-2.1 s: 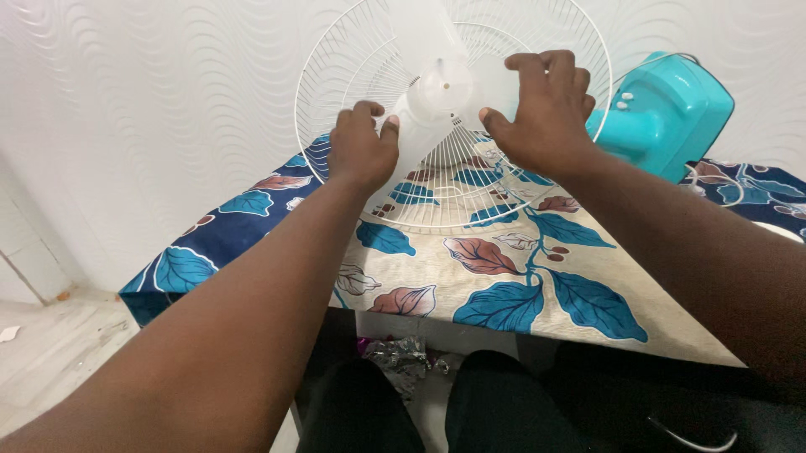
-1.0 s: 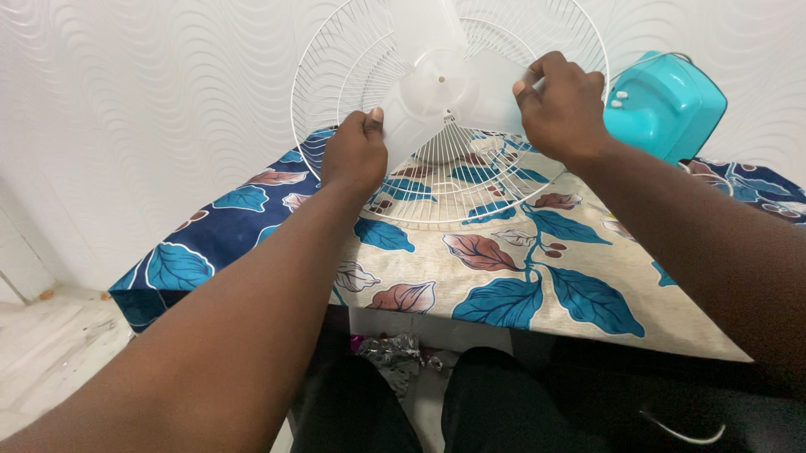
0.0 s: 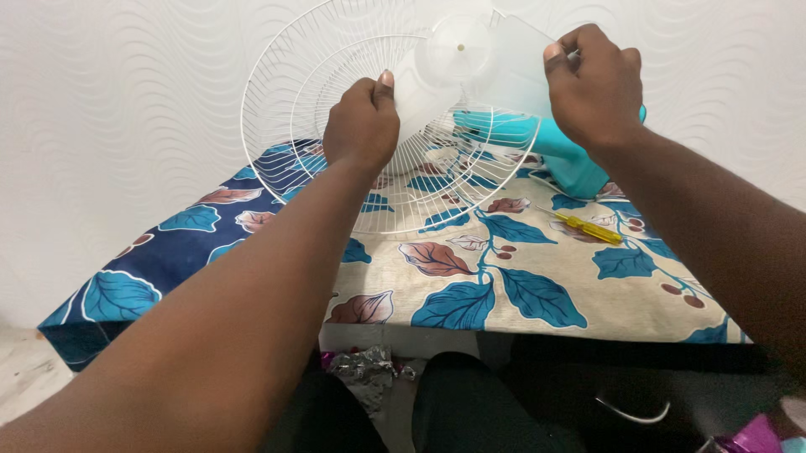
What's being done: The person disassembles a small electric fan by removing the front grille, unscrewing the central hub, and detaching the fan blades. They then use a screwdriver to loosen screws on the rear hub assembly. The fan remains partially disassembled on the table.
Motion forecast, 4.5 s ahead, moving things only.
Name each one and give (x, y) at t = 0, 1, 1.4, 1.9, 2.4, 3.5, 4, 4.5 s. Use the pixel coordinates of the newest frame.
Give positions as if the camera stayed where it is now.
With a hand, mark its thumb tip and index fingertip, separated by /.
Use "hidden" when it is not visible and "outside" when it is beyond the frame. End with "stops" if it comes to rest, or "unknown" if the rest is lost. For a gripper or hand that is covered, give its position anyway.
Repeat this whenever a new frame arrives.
translucent plastic fan blade: (460, 52) (648, 87) (689, 106) (760, 115) outside outside (795, 196) (781, 198)
left hand: (386, 77)/(385, 102) (534, 93)/(515, 112) (561, 108)/(541, 125) (609, 114)/(587, 119) (648, 143)/(624, 152) (676, 186)/(651, 183) (652, 182)/(639, 181) (638, 186)/(620, 190)
right hand: (550, 57)/(560, 58) (714, 88)/(723, 100) (746, 111)/(754, 126) (797, 130)/(804, 146) outside outside outside outside

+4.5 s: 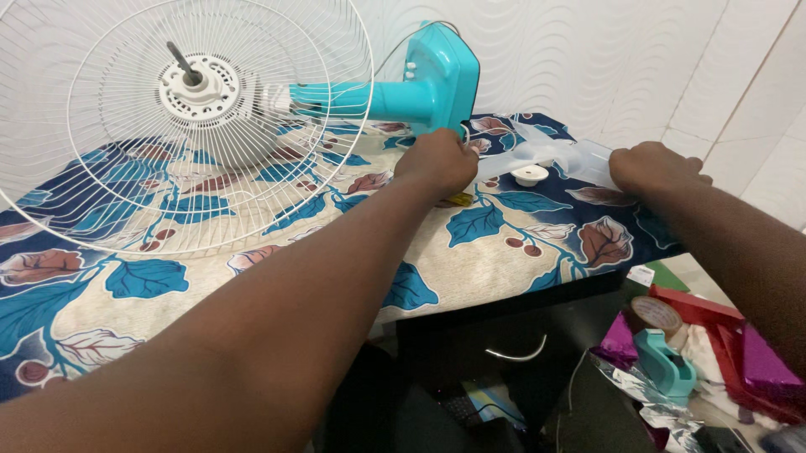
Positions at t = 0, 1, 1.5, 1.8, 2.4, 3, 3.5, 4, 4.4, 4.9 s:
translucent plastic fan blade: (555, 154) (496, 184) (496, 184) (496, 184) (496, 184) (496, 184) (496, 184) hidden hidden hidden
left hand: (470, 152)/(458, 157) (419, 189)/(418, 182) (397, 206)/(403, 197) (411, 186)/(419, 175) (276, 131)/(278, 123) (190, 129)/(184, 124) (174, 139)/(154, 112) (175, 121)/(127, 80) stops
right hand: (622, 160)/(640, 170) (574, 135)/(601, 133) (485, 139)/(503, 136) (424, 119)/(437, 108) (318, 113)/(331, 93) (241, 134)/(251, 101) (220, 131)/(223, 77) (195, 105)/(191, 65) (193, 96)/(183, 59) (196, 97)/(180, 57)

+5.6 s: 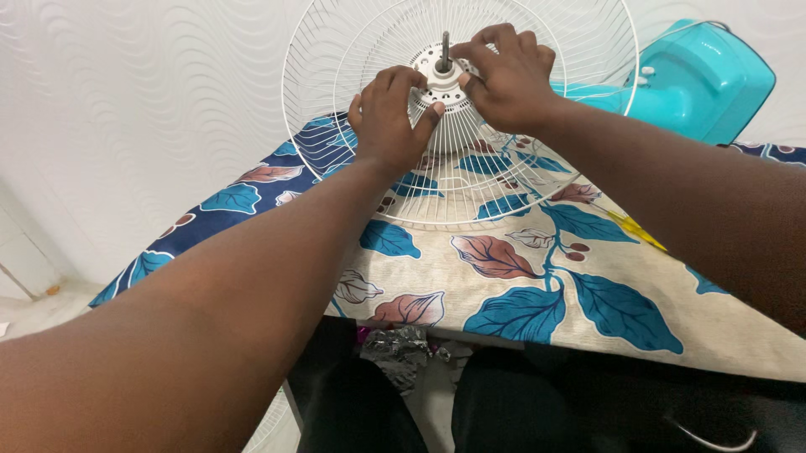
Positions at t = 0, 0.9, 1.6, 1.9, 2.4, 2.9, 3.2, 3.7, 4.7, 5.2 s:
left hand: (442, 110)/(424, 82) (442, 112)/(427, 90) (423, 84)/(434, 52) (427, 86)/(435, 53) (441, 87)/(424, 59) (440, 90)/(421, 66) (436, 96)/(420, 69) (434, 94)/(424, 86) (434, 98)/(423, 87) (432, 95)/(433, 47)
right hand: (465, 82)/(457, 55) (468, 79)/(473, 68) (469, 82)/(472, 73) (478, 89)/(471, 77) (468, 96)/(468, 66) (452, 97)/(468, 64) (451, 96)/(469, 64) (470, 74)/(466, 53) (462, 92)/(467, 63) (467, 90)/(468, 79)

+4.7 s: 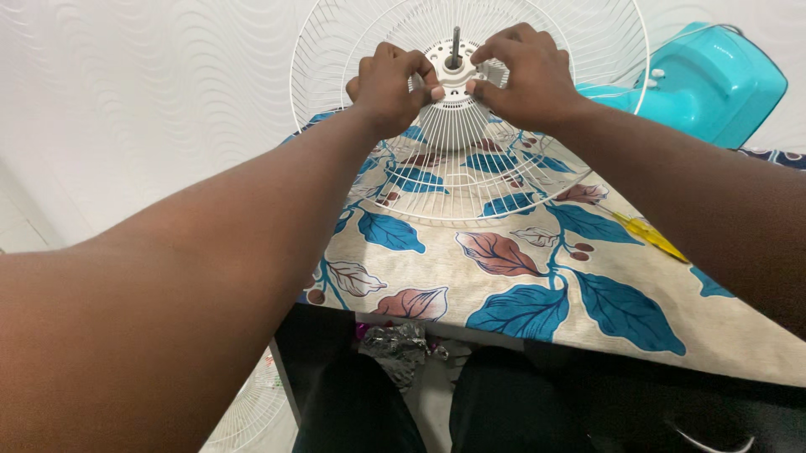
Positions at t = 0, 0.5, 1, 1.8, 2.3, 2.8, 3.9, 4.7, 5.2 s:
left hand: (442, 99)/(431, 87) (441, 95)/(442, 48) (443, 96)/(435, 82) (438, 95)/(429, 75) (440, 99)/(431, 55) (432, 103)/(428, 64) (430, 102)/(426, 58) (432, 105)/(428, 72) (431, 105)/(428, 71)

